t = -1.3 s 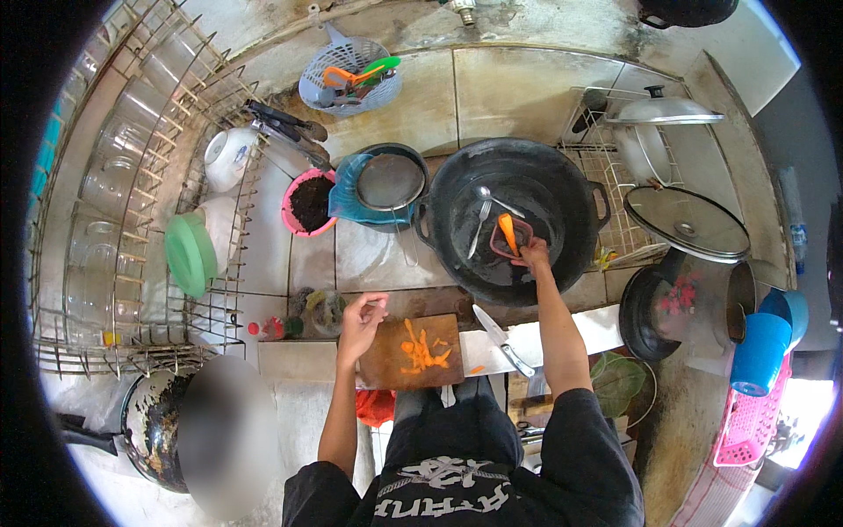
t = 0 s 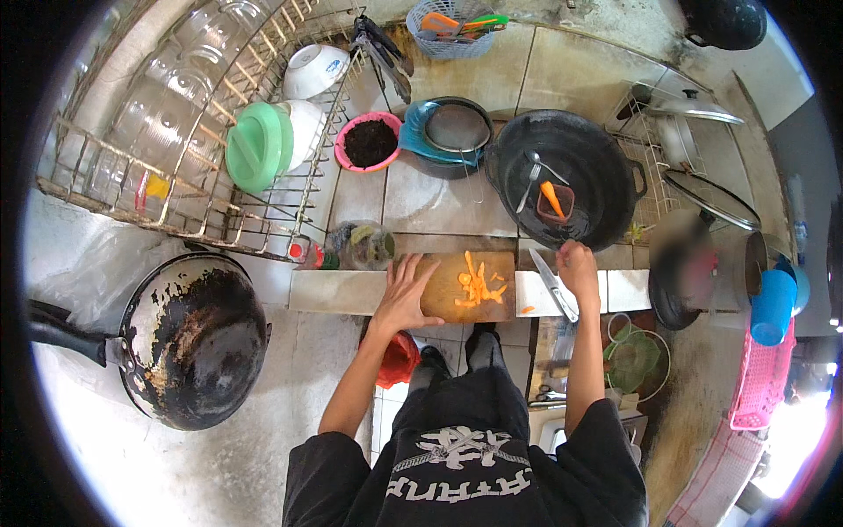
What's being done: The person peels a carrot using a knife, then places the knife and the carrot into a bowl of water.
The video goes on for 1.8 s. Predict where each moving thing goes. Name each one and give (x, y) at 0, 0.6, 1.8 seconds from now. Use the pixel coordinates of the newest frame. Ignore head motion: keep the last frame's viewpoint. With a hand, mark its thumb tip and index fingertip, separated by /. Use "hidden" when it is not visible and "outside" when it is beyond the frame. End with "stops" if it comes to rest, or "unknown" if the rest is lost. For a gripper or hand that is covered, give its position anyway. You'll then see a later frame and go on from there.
kitchen knife: (552, 283) (551, 282) (525, 295)
left hand: (439, 320)/(435, 260) (505, 315)/(505, 303) (442, 279)/(431, 253)
right hand: (558, 256)/(565, 251) (554, 301)/(565, 289) (519, 311)/(531, 307)

